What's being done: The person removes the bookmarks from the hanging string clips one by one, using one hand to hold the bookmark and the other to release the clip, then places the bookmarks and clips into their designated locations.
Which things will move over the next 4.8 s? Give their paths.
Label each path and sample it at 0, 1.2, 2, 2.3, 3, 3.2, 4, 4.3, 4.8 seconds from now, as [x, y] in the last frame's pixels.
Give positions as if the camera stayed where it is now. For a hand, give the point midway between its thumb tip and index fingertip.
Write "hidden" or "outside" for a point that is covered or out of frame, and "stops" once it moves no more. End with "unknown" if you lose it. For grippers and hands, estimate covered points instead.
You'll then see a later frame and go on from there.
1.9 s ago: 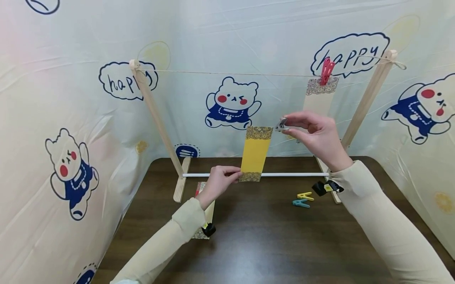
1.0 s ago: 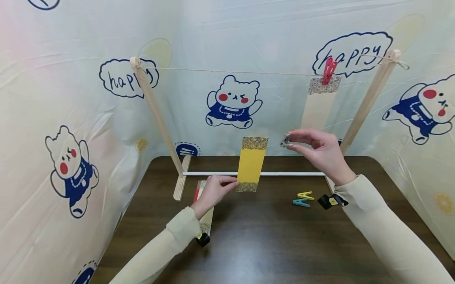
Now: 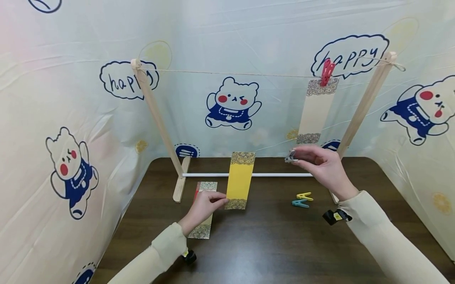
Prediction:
yellow bookmark with patterned ends: [240, 181] [225, 191] [216, 198] [213, 200] [210, 206] [210, 208] stops
gray clothespin: [291, 157] [299, 169] [308, 176] [310, 178] [312, 182] [311, 182] [311, 184] [311, 186] [312, 191]
left hand: [222, 200] [209, 214] [201, 220] [197, 220] [194, 223] [193, 224] [189, 225] stops
right hand: [289, 158] [297, 170] [305, 176] [307, 177] [309, 182] [308, 182] [308, 184] [308, 186] [310, 191]

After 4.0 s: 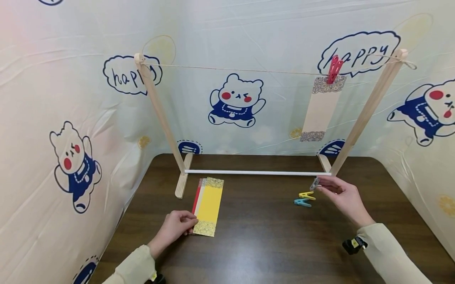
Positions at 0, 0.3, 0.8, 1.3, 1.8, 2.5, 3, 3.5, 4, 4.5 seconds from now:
gray clothespin: [314, 184] [314, 186] [316, 190] [314, 200] [311, 208] [310, 208] stops
left hand: [191, 222] [189, 222] [189, 220] [190, 219] [191, 218] [193, 209] [193, 209] [194, 204] [198, 199] [205, 193]
right hand: [311, 184] [312, 185] [314, 191] [311, 198] [310, 208] [310, 211] [308, 212] [309, 202] [310, 192] [310, 187]

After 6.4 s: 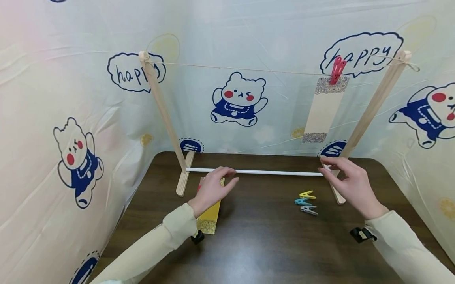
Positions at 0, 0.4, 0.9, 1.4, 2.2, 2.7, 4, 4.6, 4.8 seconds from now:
left hand: [231, 177] [238, 173] [246, 167] [256, 159] [272, 145] [282, 138] [303, 126] stops
right hand: [316, 167] [319, 161] [324, 152] [330, 138] [338, 110] [346, 89] [342, 62] [336, 65] [336, 64]

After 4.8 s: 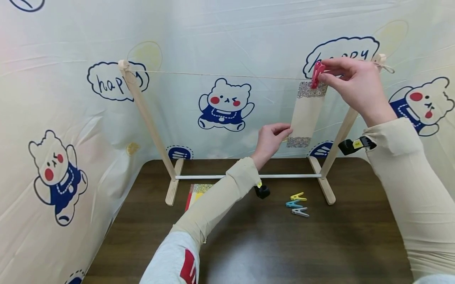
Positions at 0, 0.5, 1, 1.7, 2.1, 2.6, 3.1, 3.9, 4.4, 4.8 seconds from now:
cream bookmark with patterned ends: [306, 115] [306, 116] [304, 115] [305, 118] [302, 119] [302, 120] [301, 122] [296, 125] [294, 129] [292, 133]
red clothespin: [318, 75] [318, 75] [316, 76] [316, 72] [316, 69] [317, 67] [318, 67] [317, 75] [315, 84] [313, 92]
left hand: [287, 128] [287, 128] [285, 129] [285, 130] [283, 132] [283, 132] [282, 134] [278, 138] [275, 141] [274, 146]
right hand: [315, 68] [313, 65] [311, 69] [315, 64] [314, 63] [318, 60] [319, 60] [318, 69] [316, 78] [314, 88]

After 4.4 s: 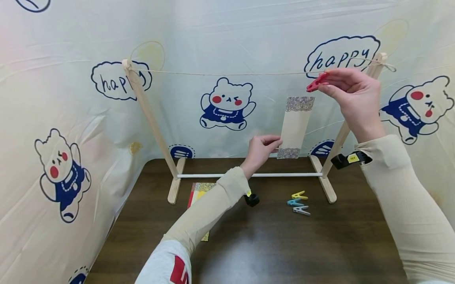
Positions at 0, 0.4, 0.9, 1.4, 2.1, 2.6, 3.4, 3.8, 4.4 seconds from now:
cream bookmark with patterned ends: [295, 128] [294, 132] [291, 140] [287, 147] [283, 154] [279, 159] [271, 165] [268, 169] [262, 175]
red clothespin: [316, 83] [315, 91] [311, 101] [310, 111] [308, 122] [307, 130] [308, 141] [307, 147] [304, 154]
left hand: [277, 140] [275, 144] [273, 151] [270, 159] [266, 166] [262, 171] [254, 176] [250, 180] [246, 186]
right hand: [318, 77] [316, 87] [312, 98] [311, 108] [307, 120] [306, 127] [308, 139] [306, 146] [303, 154]

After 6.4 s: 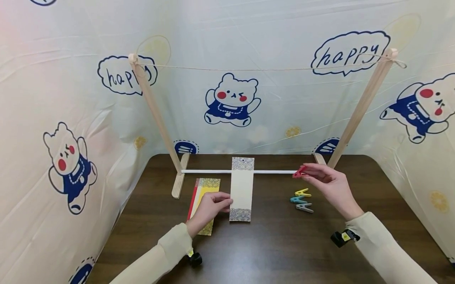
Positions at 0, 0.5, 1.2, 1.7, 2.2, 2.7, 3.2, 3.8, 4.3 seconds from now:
cream bookmark with patterned ends: [242, 189] [234, 193] [226, 197] [220, 200] [214, 202] [212, 205] stops
red clothespin: [300, 172] [301, 178] [301, 183] [304, 188] [307, 193] [309, 197] [308, 199] [306, 206] [306, 213]
left hand: [226, 200] [219, 204] [210, 209] [204, 210] [198, 210] [197, 211] [194, 212] stops
right hand: [298, 172] [300, 176] [301, 185] [303, 188] [306, 194] [308, 197] [307, 199] [307, 207] [307, 214]

